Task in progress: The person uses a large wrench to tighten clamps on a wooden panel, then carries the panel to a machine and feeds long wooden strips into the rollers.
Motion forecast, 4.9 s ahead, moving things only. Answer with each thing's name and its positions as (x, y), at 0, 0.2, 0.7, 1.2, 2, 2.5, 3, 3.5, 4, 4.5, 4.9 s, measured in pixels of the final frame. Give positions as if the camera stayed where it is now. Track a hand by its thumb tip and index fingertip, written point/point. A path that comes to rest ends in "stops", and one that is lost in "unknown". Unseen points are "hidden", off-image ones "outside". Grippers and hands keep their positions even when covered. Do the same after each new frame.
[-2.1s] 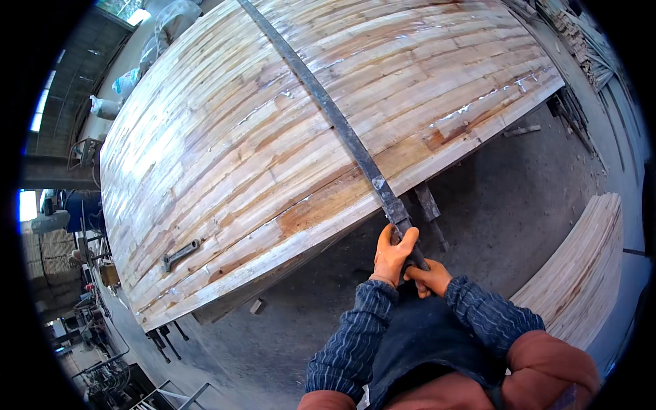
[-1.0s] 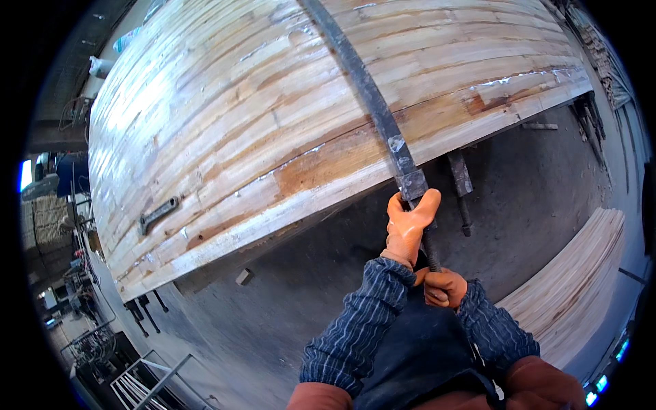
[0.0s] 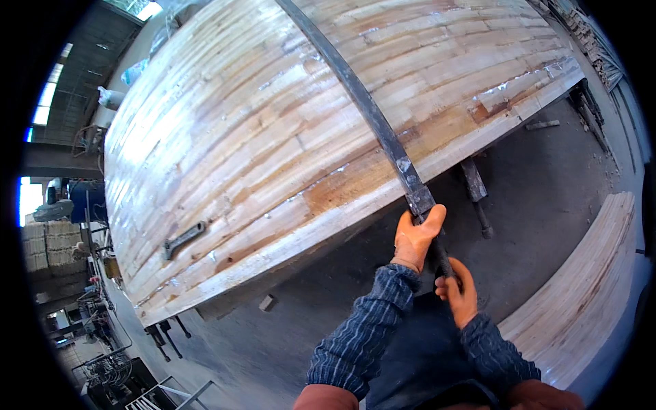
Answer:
large adjustable steel wrench: (184, 240) (184, 240) (184, 240) (184, 240) (179, 213) (402, 214) (484, 275) (476, 280) (466, 276) stops
threaded steel bar clamp screw: (443, 258) (443, 261) (444, 254) (456, 258) (443, 272) (443, 272) (443, 272) (442, 271) stops
left hand: (443, 208)/(435, 210) (442, 209)/(428, 213) (446, 213)/(429, 213) (392, 270)/(387, 260) (353, 329)/(353, 322) (414, 280)/(420, 268) (425, 266)/(436, 245) (430, 264)/(440, 242) (434, 251)/(443, 240) (440, 251)/(444, 234) (445, 253)/(441, 234)
right hand: (458, 269)/(441, 267) (453, 266)/(436, 279) (445, 275)/(439, 286) (458, 296)/(469, 270) (192, 212)/(186, 199) (396, 210)/(376, 204) (497, 277)/(477, 268) (492, 277)/(477, 268) (479, 275)/(479, 263) (476, 276)/(477, 262) (477, 278)/(473, 261)

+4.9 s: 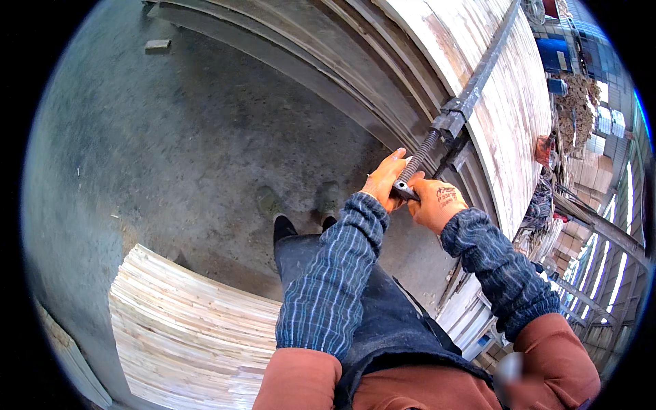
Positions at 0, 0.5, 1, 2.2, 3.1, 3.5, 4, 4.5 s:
large adjustable steel wrench: (410, 194) (416, 199) (391, 216) (400, 218) (425, 201) (415, 207) (373, 211) (352, 213)
threaded steel bar clamp screw: (418, 158) (419, 158) (405, 160) (407, 162) (420, 156) (418, 157) (391, 160) (370, 157)
left hand: (403, 161)/(401, 152) (406, 161)/(401, 153) (390, 162)/(393, 141) (356, 166)/(347, 152) (386, 150)/(384, 151) (399, 152)/(394, 147) (391, 160)/(391, 141) (396, 169)/(386, 145)
right hand: (411, 204)/(416, 191) (422, 217)/(422, 199) (387, 221)/(385, 208) (396, 234)/(389, 228) (447, 223)/(453, 226) (426, 227)/(432, 227) (370, 212)/(367, 198) (351, 214)/(345, 203)

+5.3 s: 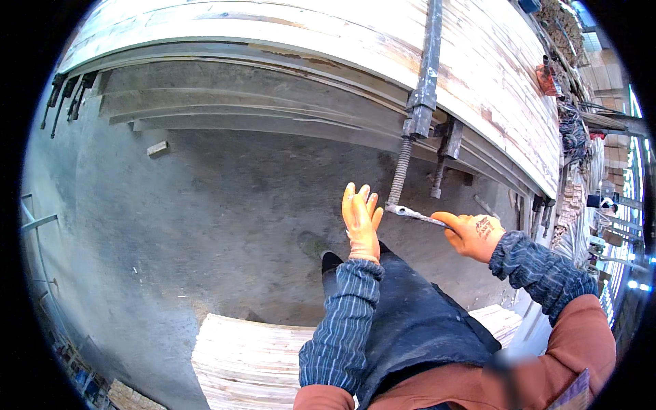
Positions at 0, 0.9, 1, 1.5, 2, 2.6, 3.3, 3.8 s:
large adjustable steel wrench: (420, 216) (390, 229) (382, 225) (387, 234) (421, 219) (414, 219) (396, 217) (387, 216)
threaded steel bar clamp screw: (400, 174) (376, 187) (369, 191) (366, 195) (398, 173) (397, 175) (387, 183) (386, 178)
left hand: (354, 195)/(351, 185) (375, 180)/(369, 166) (379, 180)/(370, 164) (370, 198)/(350, 184) (341, 207)/(335, 196) (376, 174)/(370, 166) (393, 182)/(385, 164) (345, 202)/(329, 190)
right hand: (449, 236)/(440, 216) (401, 232)/(397, 224) (382, 226)/(379, 218) (397, 236)/(390, 230) (446, 237)/(439, 222) (436, 234)/(443, 229) (376, 219)/(374, 214) (391, 222)/(382, 215)

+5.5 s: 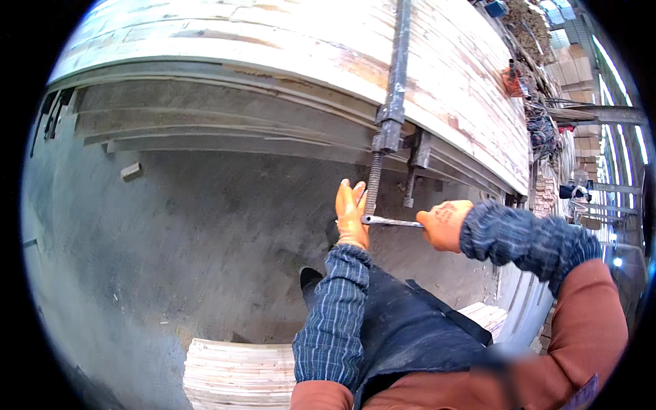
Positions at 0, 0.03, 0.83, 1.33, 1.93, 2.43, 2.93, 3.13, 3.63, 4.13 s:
large adjustable steel wrench: (397, 222) (395, 221) (390, 225) (379, 234) (355, 247) (359, 238) (448, 266) (460, 262) (509, 235) (523, 241)
threaded steel bar clamp screw: (373, 184) (373, 185) (386, 175) (383, 174) (364, 186) (375, 177) (375, 190) stops
left hand: (345, 184)/(347, 181) (343, 185)/(345, 181) (347, 180)/(347, 180) (348, 187)/(341, 180) (347, 195)/(337, 184) (345, 194)/(328, 185) (308, 249)/(288, 238) (334, 238)/(309, 223) (444, 205)/(421, 186) (466, 204)/(448, 191)
right hand: (434, 232)/(435, 226) (432, 231)/(433, 225) (422, 234)/(414, 226) (398, 241)/(390, 230) (366, 248)/(352, 236) (374, 242)/(364, 236) (449, 281)/(442, 285) (458, 275)/(451, 281) (510, 245)/(504, 246) (530, 251)/(526, 246)

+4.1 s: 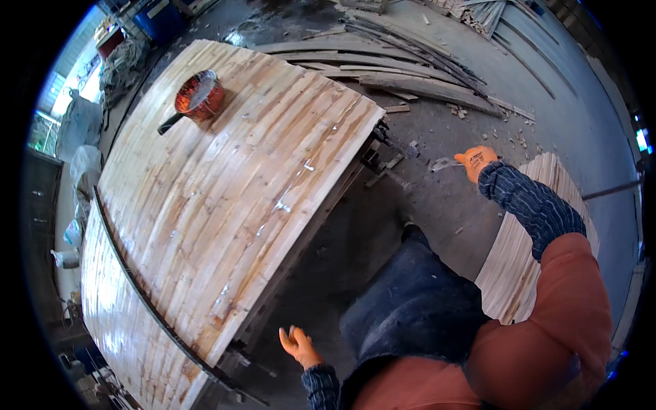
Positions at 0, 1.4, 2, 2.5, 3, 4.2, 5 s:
large adjustable steel wrench: (447, 164) (444, 166) (436, 186) (430, 186) (453, 157) (437, 164) (435, 175)
threaded steel bar clamp screw: (394, 145) (394, 145) (401, 165) (397, 161) (398, 140) (398, 140) (398, 146)
left hand: (297, 330)/(283, 329) (402, 174)/(388, 176) (411, 160)/(392, 165) (412, 160)/(393, 162) (400, 208)/(378, 212) (406, 185)/(385, 187) (426, 177)/(407, 174)
right hand: (470, 164)/(460, 158) (459, 151)/(455, 155) (440, 173)/(434, 177) (432, 186)/(428, 185) (470, 160)/(464, 156) (452, 155)/(450, 154) (444, 163)/(434, 168)

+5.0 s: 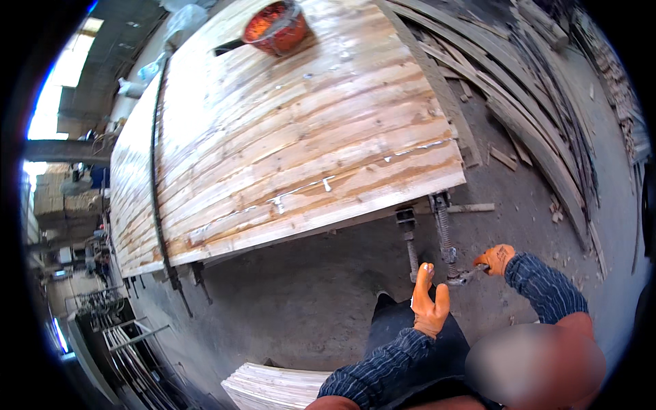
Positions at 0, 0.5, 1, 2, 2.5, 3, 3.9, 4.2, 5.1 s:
large adjustable steel wrench: (468, 274) (506, 313) (357, 223) (310, 154) (310, 154) hidden hidden hidden hidden
red-orange glue ladle with black handle: (275, 28) (275, 28) (275, 28) (301, 17) (206, 116) (245, 144) hidden hidden hidden
left hand: (442, 286)/(427, 267) (349, 313)/(327, 297) (268, 352)/(254, 348) (248, 338)/(238, 347) (267, 344)/(263, 353) (306, 393)/(313, 399) (238, 400)/(249, 403) (223, 404)/(232, 409) outside
right hand: (487, 271)/(475, 264) (519, 314)/(513, 310) (380, 245)/(375, 227) (261, 30)/(255, 43) (235, 132)/(240, 136) (258, 106)/(271, 85) (175, 361)/(175, 356) (183, 332)/(184, 326) (197, 385)/(197, 384)

